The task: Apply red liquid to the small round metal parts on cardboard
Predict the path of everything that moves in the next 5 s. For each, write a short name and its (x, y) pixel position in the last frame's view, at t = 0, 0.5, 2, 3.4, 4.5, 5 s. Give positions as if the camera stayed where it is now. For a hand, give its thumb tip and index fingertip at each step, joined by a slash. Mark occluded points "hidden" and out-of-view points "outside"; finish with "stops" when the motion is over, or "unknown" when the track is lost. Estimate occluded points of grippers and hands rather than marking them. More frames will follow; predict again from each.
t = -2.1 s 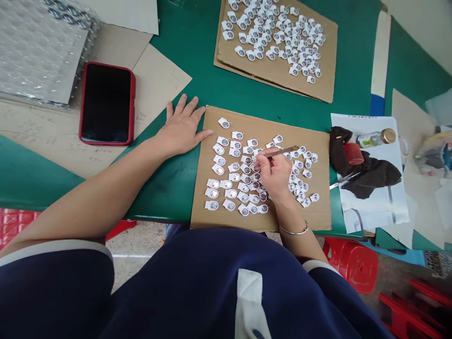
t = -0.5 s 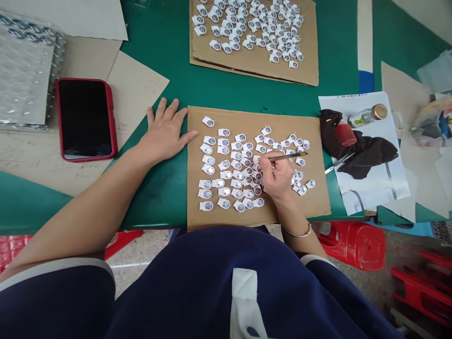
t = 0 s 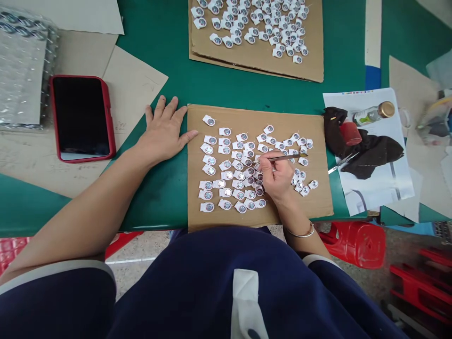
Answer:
thin paintbrush: (283, 158) (280, 159) (365, 161) (331, 170) stops
small round metal part with white tab: hidden hidden hidden (262, 146) (258, 155) (257, 156)
left hand: (200, 131)/(187, 105) (200, 131)/(188, 105) (176, 105)/(175, 92) (261, 160)/(259, 140) (261, 163)/(261, 155) (260, 164)/(258, 155)
right hand: (263, 160)/(262, 160) (259, 159)/(259, 161) (358, 162)/(349, 164) (271, 137)/(257, 146) (262, 144)/(251, 153) (261, 145)/(250, 155)

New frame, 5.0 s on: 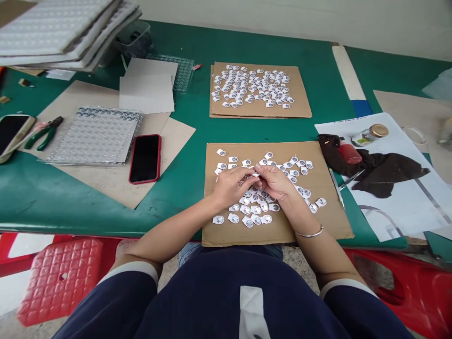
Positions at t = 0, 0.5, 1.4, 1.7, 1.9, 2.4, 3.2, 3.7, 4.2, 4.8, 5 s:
small round metal part with white tab: (255, 173) (254, 174) (310, 163) hidden hidden hidden hidden hidden hidden hidden hidden
small round metal part with white tab: hidden hidden hidden hidden (297, 159) (258, 170) (280, 168) (311, 162) hidden hidden hidden
left hand: (257, 180)/(256, 173) (257, 179)/(256, 172) (254, 178)/(256, 173) (254, 179)/(256, 176) (257, 182)/(259, 175) (261, 186)/(258, 176) (259, 181)/(256, 170) (239, 170)/(251, 169) (246, 169)/(250, 167) (256, 180)/(257, 164) (260, 185)/(260, 171)
right hand: (256, 165)/(251, 174) (256, 165)/(251, 175) (309, 165)/(312, 171) (307, 166)/(311, 170) (297, 163)/(296, 164) (262, 173)/(258, 179) (284, 164)/(282, 167) (312, 164)/(313, 166) (283, 166)/(282, 164) (260, 174)/(256, 173) (259, 173)/(254, 175)

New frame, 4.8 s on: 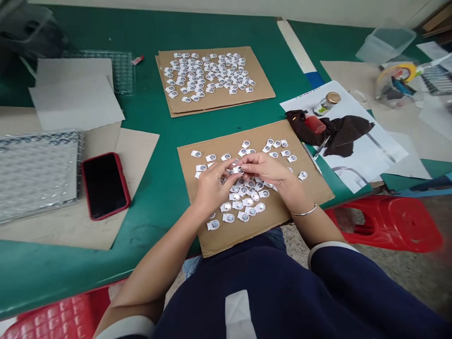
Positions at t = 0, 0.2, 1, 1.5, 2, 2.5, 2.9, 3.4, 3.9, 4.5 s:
small round metal part with white tab: (237, 169) (238, 172) (238, 174) (238, 174) (263, 139) hidden hidden hidden hidden hidden
small round metal part with white tab: hidden hidden hidden hidden hidden hidden hidden (245, 142) (227, 161) (227, 160)
left hand: (240, 175)/(236, 159) (245, 179)/(240, 165) (244, 181)/(240, 168) (244, 181)/(240, 168) (241, 177)/(237, 164) (237, 177)/(237, 173) (239, 179)/(235, 178) (231, 169)/(229, 168) (231, 168)/(226, 156) (231, 165)/(225, 157)
right hand: (242, 168)/(238, 167) (240, 167)/(236, 170) (240, 168)/(236, 174) (239, 168)/(235, 176) (262, 138)/(265, 138) (268, 136)/(270, 135) (248, 141)/(246, 137) (247, 143)/(249, 142) (230, 161)/(229, 162) (231, 164)/(226, 159)

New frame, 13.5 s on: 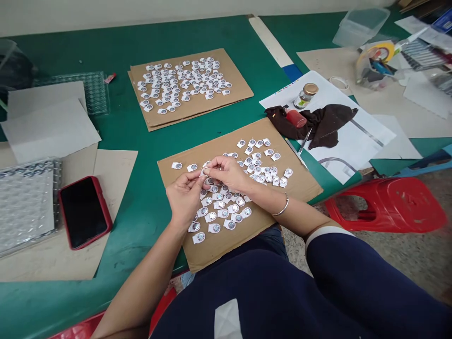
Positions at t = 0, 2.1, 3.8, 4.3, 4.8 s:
metal tweezers: (304, 142) (316, 135) (306, 141) stops
left hand: (208, 176)/(204, 172) (153, 166)/(145, 156) (161, 160)/(150, 152) (164, 161)/(152, 152) (167, 161)/(153, 152)
right hand: (203, 171)/(206, 172) (320, 130)/(326, 132) (296, 166)/(297, 167) (298, 172)/(296, 170) (284, 177)/(285, 176)

